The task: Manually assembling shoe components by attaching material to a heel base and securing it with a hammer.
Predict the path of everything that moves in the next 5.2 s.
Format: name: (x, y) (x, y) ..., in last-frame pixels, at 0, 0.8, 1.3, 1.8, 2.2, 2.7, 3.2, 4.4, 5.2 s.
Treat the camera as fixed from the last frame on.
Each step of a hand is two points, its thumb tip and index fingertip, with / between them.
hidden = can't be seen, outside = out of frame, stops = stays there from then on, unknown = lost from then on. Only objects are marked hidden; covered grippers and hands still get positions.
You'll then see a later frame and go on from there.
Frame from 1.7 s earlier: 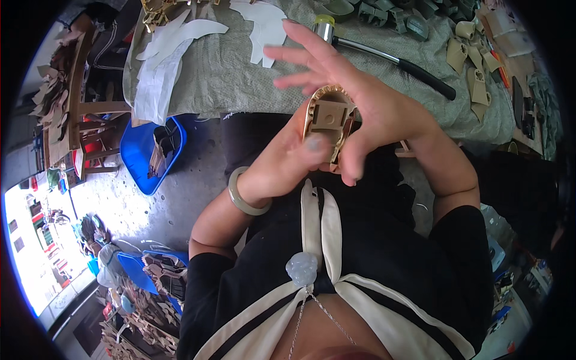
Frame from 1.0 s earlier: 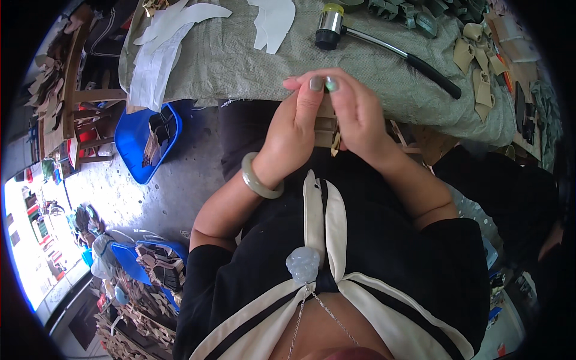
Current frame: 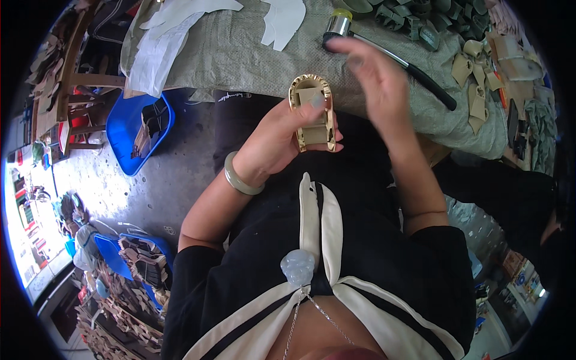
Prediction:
gold-covered shoe heel: (312, 112) (324, 106) (334, 95) (331, 89) (330, 85) (331, 85) (333, 95) (340, 79) (332, 87)
mallet with yellow tip and black grip: (389, 56) (388, 69) (427, 54) (380, 69) (384, 73) (396, 42) (380, 72) (420, 30) (395, 51)
left hand: (315, 98)/(333, 98) (335, 100)/(342, 113) (344, 92)/(347, 106) (340, 81)/(349, 103) (338, 82)/(350, 100) (339, 82)/(348, 100) (345, 85)/(346, 104) (350, 91)/(365, 99) (314, 117)/(344, 146)
right hand: (351, 56)/(344, 43) (370, 68)/(369, 48) (406, 61)/(410, 46) (383, 65)/(378, 55) (371, 72)/(361, 63) (372, 57)/(366, 36) (363, 76)/(350, 63) (400, 56)/(394, 38) (351, 83)/(330, 43)

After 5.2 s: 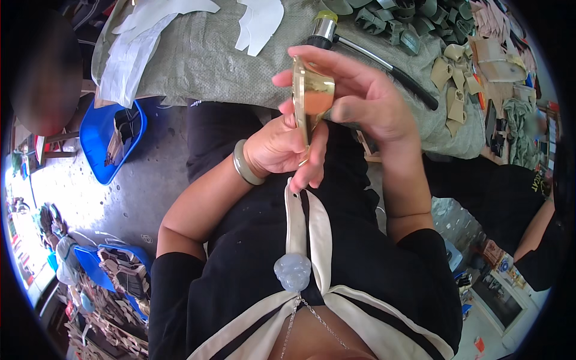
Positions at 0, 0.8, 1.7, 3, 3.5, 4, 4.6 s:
gold-covered shoe heel: (311, 97) (319, 68) (319, 60) hidden (237, 96) (220, 87) (177, 51)
left hand: (293, 129)/(323, 157) (319, 99)/(328, 103) (303, 91)/(300, 60) (212, 86)/(241, 88) (199, 95)/(237, 77) (197, 81)/(207, 62) (161, 68)/(162, 49)
right hand: (332, 93)/(312, 50) (318, 74)/(316, 40) (339, 70)/(338, 46) unknown

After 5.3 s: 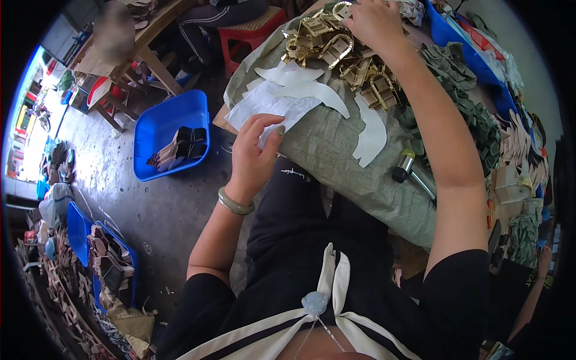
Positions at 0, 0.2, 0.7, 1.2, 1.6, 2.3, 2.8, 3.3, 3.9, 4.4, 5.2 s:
curved gold foil piece with white backing: (315, 91) (315, 91) (315, 91) (313, 99) (349, 146) (396, 214) (396, 213) (394, 211) (399, 212) (398, 211) (402, 175)
beige plastic heel base: (465, 203) (465, 203) (465, 203) (465, 203) (465, 203) (465, 203) (468, 211) (477, 210) (487, 209) (492, 211) (498, 199)
left hand: (279, 132)/(280, 121) (287, 131)/(290, 119) (299, 135)/(299, 124) (328, 138)/(335, 136) (341, 140)/(360, 131) (404, 203)/(412, 198) (403, 200)/(410, 195) (401, 202)/(406, 199) (408, 207)/(411, 204) (408, 204)/(409, 200) (397, 162)/(409, 154)
right hand: (352, 18)/(361, 17) (347, 24)/(351, 15) (325, 69)/(324, 60) (340, 107)/(336, 101) (376, 194)/(376, 188) (469, 213)/(476, 200) (468, 213)/(468, 201) (475, 213)/(479, 201) (481, 214)/(493, 207) (489, 217)/(500, 212) (507, 209)/(501, 184)

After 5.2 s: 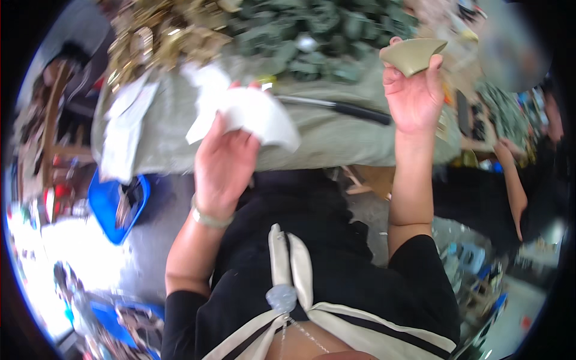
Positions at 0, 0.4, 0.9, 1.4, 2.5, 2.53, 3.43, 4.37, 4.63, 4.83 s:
curved gold foil piece with white backing: (248, 112) (169, 115) (162, 131) (165, 135) (154, 147) (154, 147) (178, 116) (201, 125) (207, 128) (207, 138)
beige plastic heel base: (411, 56) (180, 101) (144, 141) (156, 142) (161, 179) (161, 180) (188, 109) (174, 133) (174, 138) (178, 145)
left hand: (209, 112)/(235, 87) (150, 123)/(165, 93) (152, 133)/(172, 107) (155, 134)/(176, 108) (145, 153)/(166, 105) (144, 153)/(166, 105) (231, 217)/(225, 181) (159, 131)/(183, 112) (159, 136)/(180, 119) (163, 140)/(182, 123)
right hand: (440, 63)/(410, 37) (232, 82)/(226, 44) (180, 130)/(176, 106) (186, 127)/(181, 108) (194, 180)/(193, 178) (194, 180)/(193, 178) (211, 114)/(201, 102) (200, 148)/(195, 126) (205, 142)/(200, 128) (208, 149)/(202, 133)

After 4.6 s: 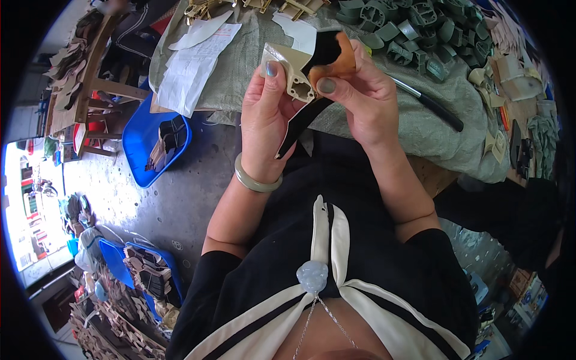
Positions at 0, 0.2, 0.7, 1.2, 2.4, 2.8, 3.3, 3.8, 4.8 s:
curved gold foil piece with white backing: (326, 74) (332, 82) (342, 112) (362, 111) (350, 102) (345, 106) (348, 119) (354, 127) (333, 112)
beige plastic heel base: (290, 71) (294, 78) (315, 99) (326, 98) (314, 93) (314, 98) (323, 110) (324, 114) (313, 102)
left hand: (265, 64)/(290, 57) (270, 70)/(292, 61) (299, 92)/(316, 74) (305, 85)/(322, 77) (299, 86)/(312, 78) (308, 92)/(314, 87) (325, 112)/(322, 100) (328, 115)/(328, 108) (311, 91)/(311, 86)
right hand: (319, 87)/(318, 71) (328, 94)/(328, 75) (334, 84)/(337, 74) (360, 77)/(368, 63) (352, 103)/(351, 87) (341, 97)/(343, 85) (347, 97)/(353, 81) (340, 102)/(346, 86) (320, 82)/(323, 77)

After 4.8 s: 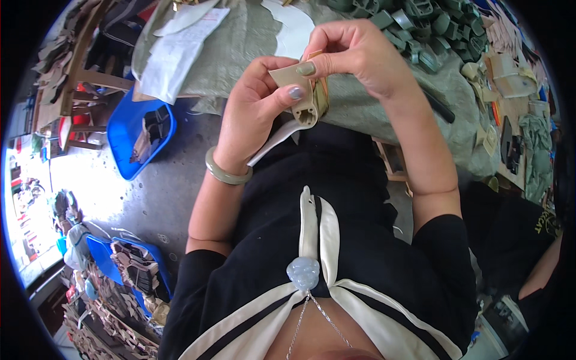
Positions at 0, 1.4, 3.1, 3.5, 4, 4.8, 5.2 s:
curved gold foil piece with white backing: (320, 101) (278, 103) (319, 102) (317, 92) (303, 89) (292, 71) (279, 71)
beige plastic heel base: (299, 90) (258, 89) (297, 89) (298, 89) (283, 89) (280, 60) hidden
left hand: (297, 79)/(297, 74) (231, 75)/(260, 60) (279, 75)/(291, 81) (278, 76)/(291, 79) (262, 75)/(278, 75) (245, 59)/(235, 38) (291, 97)/(262, 50)
right hand: (306, 69)/(310, 64) (274, 66)/(249, 39) (314, 79)/(294, 59) (306, 114)/(296, 58) (309, 100)/(298, 61) (302, 57)/(307, 61) (283, 80)/(289, 79)

